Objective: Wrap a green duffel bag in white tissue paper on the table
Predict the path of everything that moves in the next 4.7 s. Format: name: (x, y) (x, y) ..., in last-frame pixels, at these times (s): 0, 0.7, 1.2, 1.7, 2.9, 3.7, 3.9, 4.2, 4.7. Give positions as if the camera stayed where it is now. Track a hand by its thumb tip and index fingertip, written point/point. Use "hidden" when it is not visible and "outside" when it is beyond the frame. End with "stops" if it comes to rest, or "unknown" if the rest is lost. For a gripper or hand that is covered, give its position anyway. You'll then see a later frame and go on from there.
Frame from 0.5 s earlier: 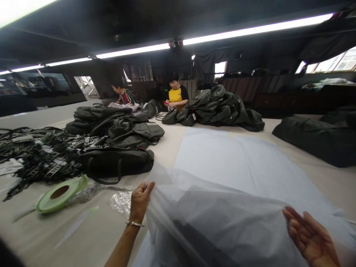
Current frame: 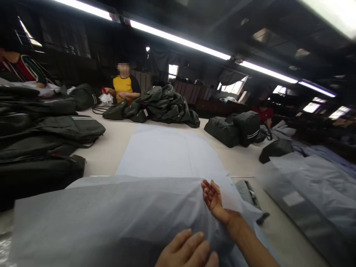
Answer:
white tissue paper wrapping sheet: (133, 219) (183, 211) (204, 211) (213, 196) (194, 194) (191, 204) (201, 197) (201, 195) (200, 200)
left hand: (196, 263)/(198, 242) (201, 204)/(201, 186) (211, 206)/(204, 186) (215, 206)/(205, 182) (217, 210)/(212, 184) (214, 208)/(208, 183) (210, 208)/(211, 185) (209, 205)/(207, 185) (205, 207)/(208, 185)
right hand: (208, 183)/(204, 182) (285, 218)/(279, 202) unknown

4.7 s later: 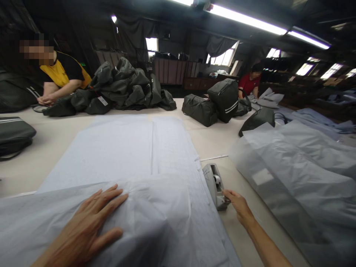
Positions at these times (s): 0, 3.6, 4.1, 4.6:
white tissue paper wrapping sheet: (103, 226) outside outside outside

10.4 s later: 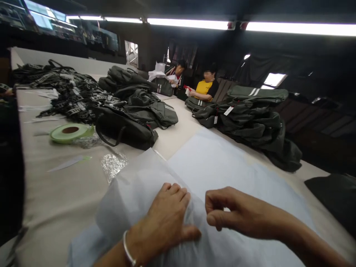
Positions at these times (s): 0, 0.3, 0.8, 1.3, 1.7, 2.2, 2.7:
white tissue paper wrapping sheet: (164, 215) (157, 199) (161, 195) (188, 221) (197, 264) outside outside
left hand: (202, 235)/(192, 201) (196, 223)/(190, 193) (189, 211)/(193, 190) (191, 226)/(192, 180) (194, 214)/(190, 192) (204, 215)/(195, 185) outside
right hand: (210, 226)/(219, 226) (194, 208)/(198, 201) (194, 205)/(183, 196) (190, 191)/(184, 173) outside/(248, 255) unknown

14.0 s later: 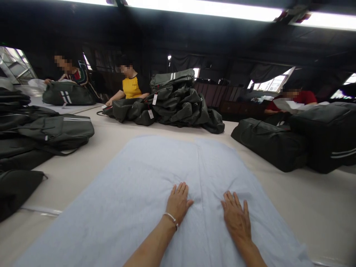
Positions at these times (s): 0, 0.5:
left hand: (191, 200)/(188, 187) (187, 199)/(186, 195)
right hand: (224, 204)/(225, 195) (250, 216)/(245, 210)

